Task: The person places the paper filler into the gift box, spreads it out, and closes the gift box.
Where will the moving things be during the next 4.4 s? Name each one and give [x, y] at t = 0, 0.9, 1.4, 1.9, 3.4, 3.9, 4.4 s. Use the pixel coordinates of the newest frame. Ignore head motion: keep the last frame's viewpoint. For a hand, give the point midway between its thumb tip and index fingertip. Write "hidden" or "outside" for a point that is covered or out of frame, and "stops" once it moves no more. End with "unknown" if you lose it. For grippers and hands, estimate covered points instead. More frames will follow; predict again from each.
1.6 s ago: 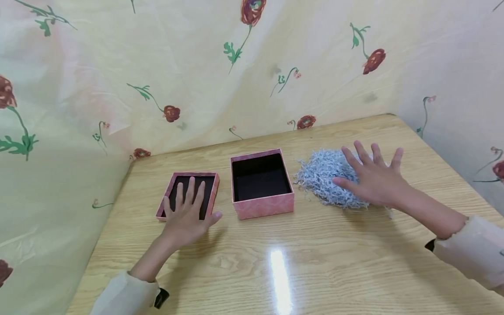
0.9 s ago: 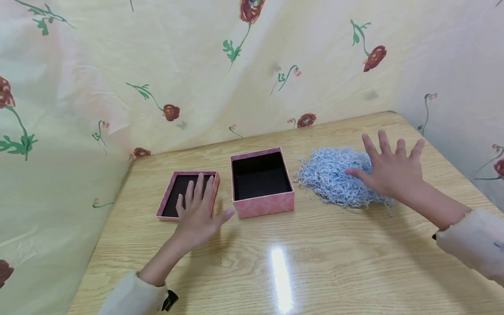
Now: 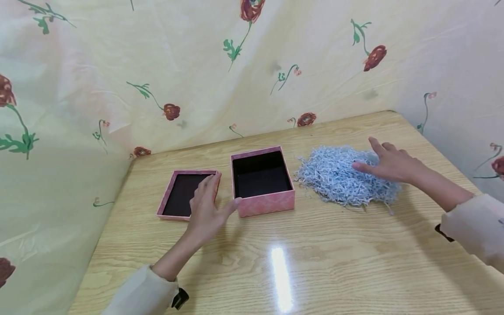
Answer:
light blue shredded paper filler: [343, 177] [343, 177] [343, 177] [341, 177] [364, 150] [371, 136] [376, 118]
left hand: [239, 185] [250, 186] stops
right hand: [372, 151] [361, 159] [356, 169] [359, 172] [384, 141] [387, 134] [392, 121]

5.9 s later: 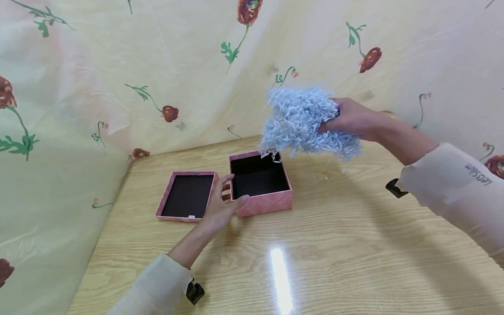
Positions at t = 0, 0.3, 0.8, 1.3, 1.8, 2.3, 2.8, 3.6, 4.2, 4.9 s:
light blue shredded paper filler: [305, 122] [291, 132] [278, 142] [267, 156] [258, 165] [248, 171] [247, 171] [245, 173] [246, 174] [250, 175]
right hand: [323, 122] [309, 124] [298, 132] [285, 148] [274, 154] [260, 163] [261, 170] [245, 166] [245, 178] [259, 162]

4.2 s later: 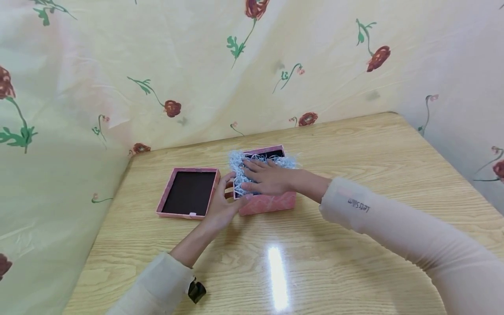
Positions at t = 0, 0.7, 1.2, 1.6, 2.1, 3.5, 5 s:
light blue shredded paper filler: [250, 172] [256, 174] [254, 174] [249, 175] hidden [263, 179] [263, 179]
left hand: [250, 183] [251, 184] [251, 183] [252, 183] [251, 183] [252, 183] [226, 177]
right hand: [249, 176] [264, 160] [258, 167] [249, 176] unknown

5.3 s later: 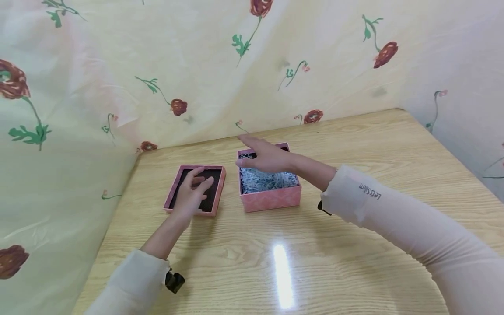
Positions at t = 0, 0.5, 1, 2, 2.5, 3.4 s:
left hand: [215, 172] [190, 165] [178, 175] [183, 187] [183, 190] [177, 180]
right hand: [244, 148] [231, 153] [218, 165] [215, 192] [217, 190] [214, 182]

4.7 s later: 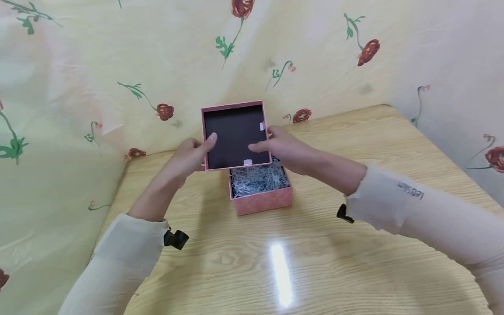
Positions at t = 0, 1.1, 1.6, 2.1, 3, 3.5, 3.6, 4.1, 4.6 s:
pink gift box lid with bow: [235, 136] [246, 128] [244, 130] [244, 132] [252, 148] [254, 155] [255, 157] [255, 166] [258, 173]
left hand: [217, 143] [221, 135] [222, 135] [217, 144] [226, 159] [228, 169] [229, 173] [230, 181] [234, 186]
right hand: [265, 138] [293, 118] [292, 123] [290, 128] [294, 144] [296, 152] [296, 153] [297, 164] [299, 172]

